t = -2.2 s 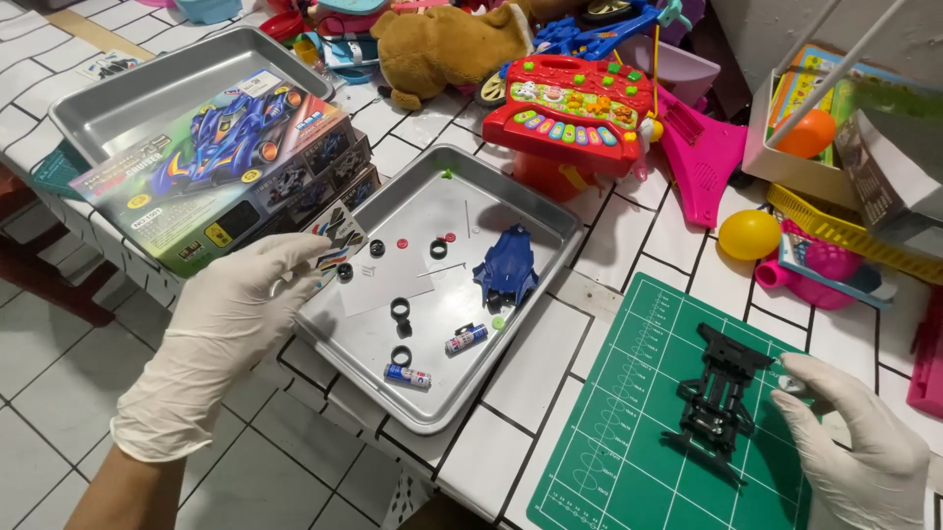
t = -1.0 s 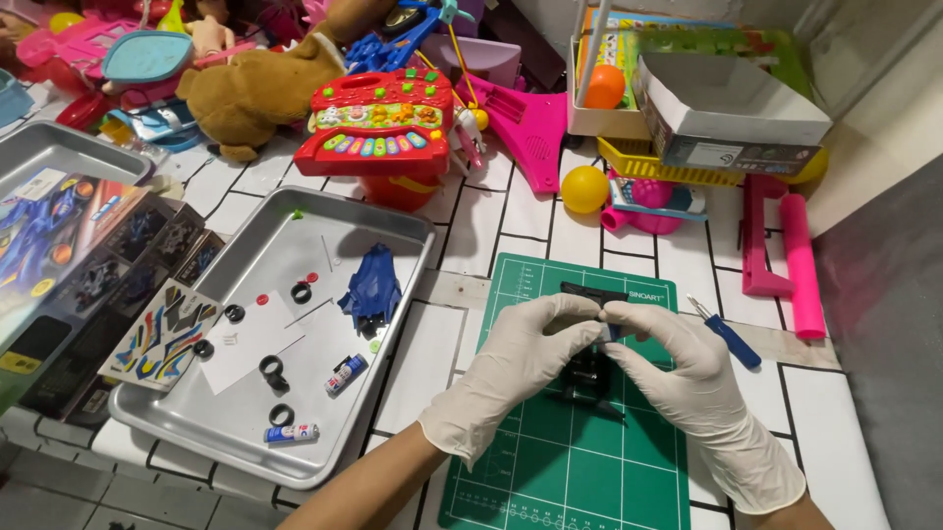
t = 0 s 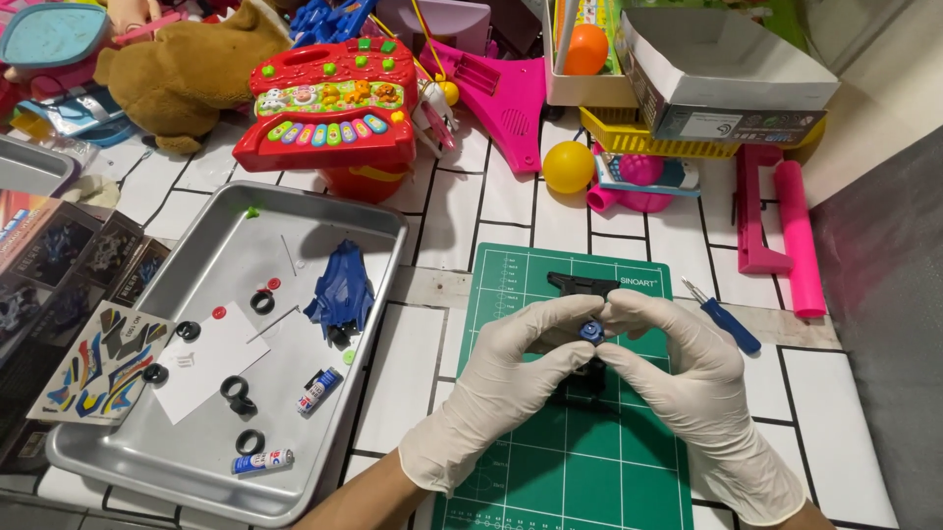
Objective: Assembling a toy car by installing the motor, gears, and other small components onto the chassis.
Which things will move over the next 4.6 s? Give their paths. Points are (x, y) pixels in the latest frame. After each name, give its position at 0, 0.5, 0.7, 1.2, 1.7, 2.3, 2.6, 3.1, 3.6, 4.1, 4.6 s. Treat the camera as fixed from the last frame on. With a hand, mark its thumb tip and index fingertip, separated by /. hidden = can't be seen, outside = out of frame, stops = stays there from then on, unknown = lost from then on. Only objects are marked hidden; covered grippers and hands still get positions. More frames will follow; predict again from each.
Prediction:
small silver and blue motor: (591, 333) (576, 327) (575, 329) (577, 361) (579, 366) hidden hidden hidden (583, 369) (583, 367) hidden
left hand: (592, 359)/(600, 303) (577, 342)/(577, 315) (582, 348)/(575, 319) (560, 363)/(565, 345) (563, 365)/(567, 355) (573, 368)/(566, 355) (573, 370)/(562, 359) (571, 372)/(564, 355) (590, 374)/(549, 331) (590, 376)/(558, 298) (597, 369)/(566, 310)
right hand: (599, 359)/(615, 296) (585, 361)/(594, 335) (590, 359)/(593, 328) (595, 383)/(584, 359) (597, 385)/(587, 368) (598, 385)/(589, 368) (598, 386)/(589, 371) (591, 372)/(590, 376) (631, 345)/(630, 325) (628, 355)/(618, 326) (616, 350)/(624, 314)

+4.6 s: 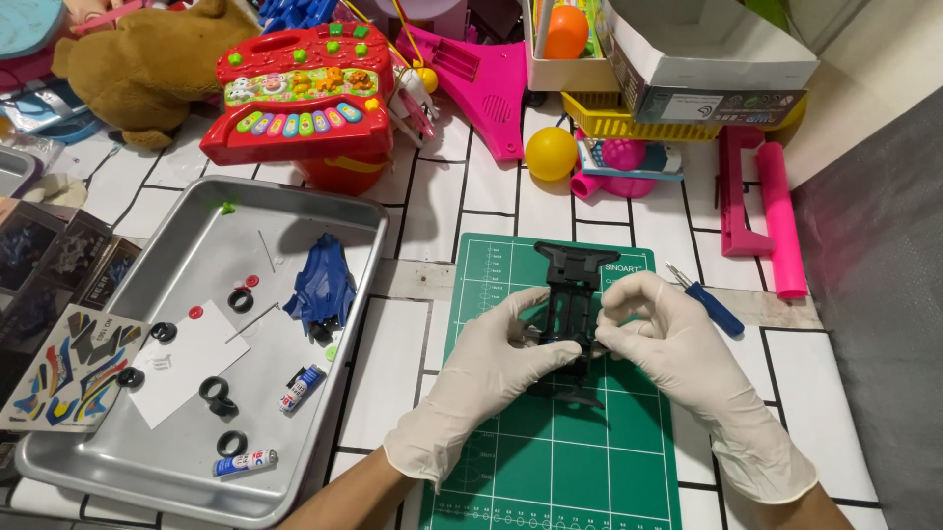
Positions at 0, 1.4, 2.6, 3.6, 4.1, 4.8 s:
left hand: (580, 355)/(549, 298) (561, 351)/(536, 284) (494, 384)/(491, 363) (227, 360)/(222, 352) (221, 356)/(219, 358) (230, 350)/(224, 333)
right hand: (600, 336)/(607, 300) (598, 337)/(595, 310) (601, 324)/(596, 311) (611, 318)/(600, 300) stops

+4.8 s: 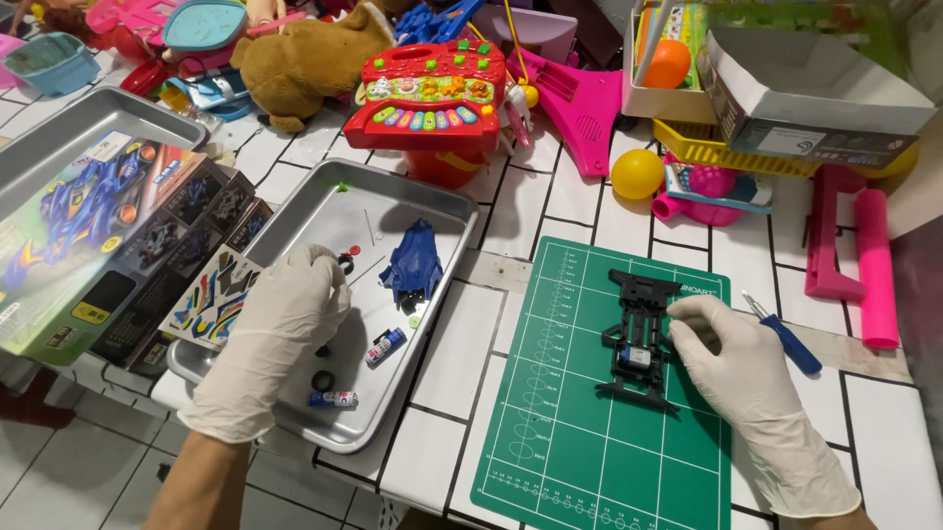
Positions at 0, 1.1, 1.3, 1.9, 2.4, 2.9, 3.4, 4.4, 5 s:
small black wheel hub: (323, 350) (323, 350) (323, 350) (332, 329) (662, 318) (660, 331) (656, 332) (653, 339) (652, 341)
left hand: (336, 296)/(334, 281) (369, 329)/(379, 301) (243, 349)/(253, 315) (333, 354)/(332, 319) (667, 344)/(672, 301) (661, 350)/(673, 310) (659, 352)/(667, 313) (662, 358)/(669, 329) (662, 361)/(668, 333)
right hand: (678, 332)/(674, 314) (641, 369)/(634, 345) (640, 369)/(630, 346) (639, 366)/(634, 348) (688, 351)/(687, 337) (692, 354)/(687, 340) (688, 353)/(683, 338) (680, 363)/(661, 364) (674, 361)/(651, 372)

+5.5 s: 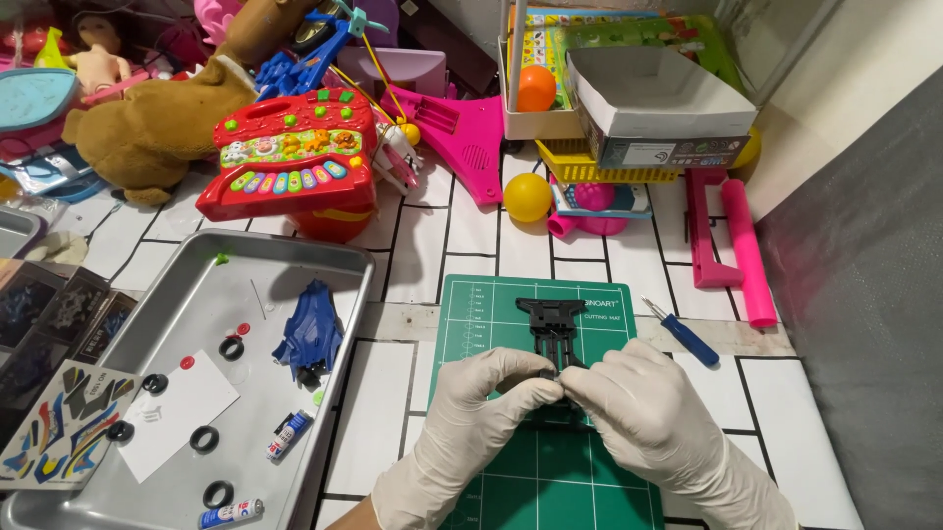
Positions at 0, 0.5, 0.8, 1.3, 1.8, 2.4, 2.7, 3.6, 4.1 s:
left hand: (561, 398)/(552, 378) (558, 393)/(552, 375) (562, 399)/(559, 367) (553, 400)/(561, 379) (567, 406)/(545, 400) (561, 420)/(560, 382) (555, 403)/(557, 352) (554, 402)/(552, 372) (554, 397)/(546, 395)
right hand: (577, 396)/(563, 378) (564, 399)/(556, 381) (572, 389)/(558, 401) (571, 385)/(560, 405) (574, 400)/(553, 384) (572, 395)/(561, 417) (570, 390)/(562, 383) (568, 393)/(556, 393) (572, 392)/(558, 382)

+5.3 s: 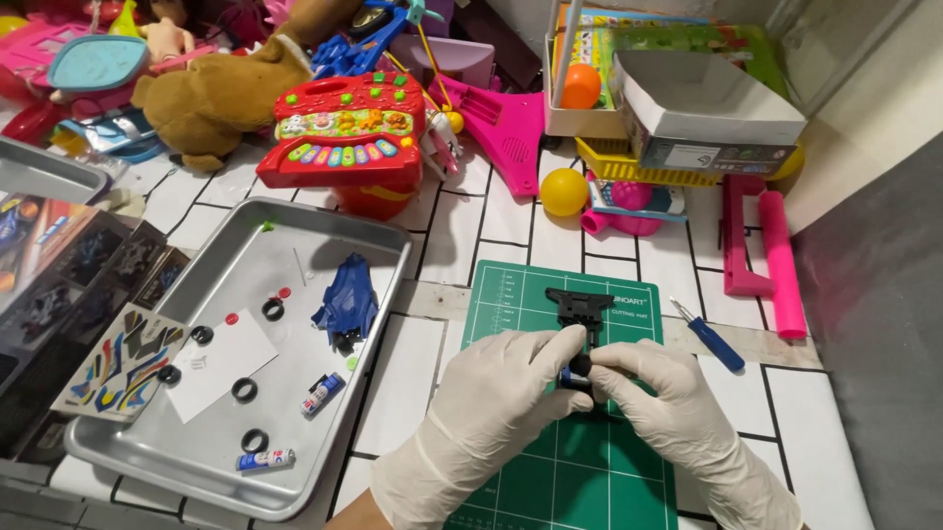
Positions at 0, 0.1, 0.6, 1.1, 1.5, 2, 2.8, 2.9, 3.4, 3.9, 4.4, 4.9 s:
small black wheel hub: (581, 364) (582, 363) (577, 368) (576, 373) (574, 375) (613, 345) (607, 357) stops
black rubber tire: (245, 389) (245, 389) (245, 389) (243, 387) (262, 359) (599, 338) (599, 353) stops
left hand: (578, 405)/(577, 330) (553, 407)/(549, 345) (228, 411)/(231, 370) (249, 398)/(244, 389) (258, 383)/(271, 342) (600, 364)/(613, 319) (598, 375)/(606, 337) (596, 372)/(607, 338) (586, 367)/(608, 337) (594, 371)/(605, 336) stops
right hand: (597, 381)/(587, 364) (594, 380)/(586, 364) (592, 386)/(584, 367) (590, 391)/(583, 374) (589, 392)/(583, 375) (626, 364)/(623, 346) (617, 371)/(613, 355) stops

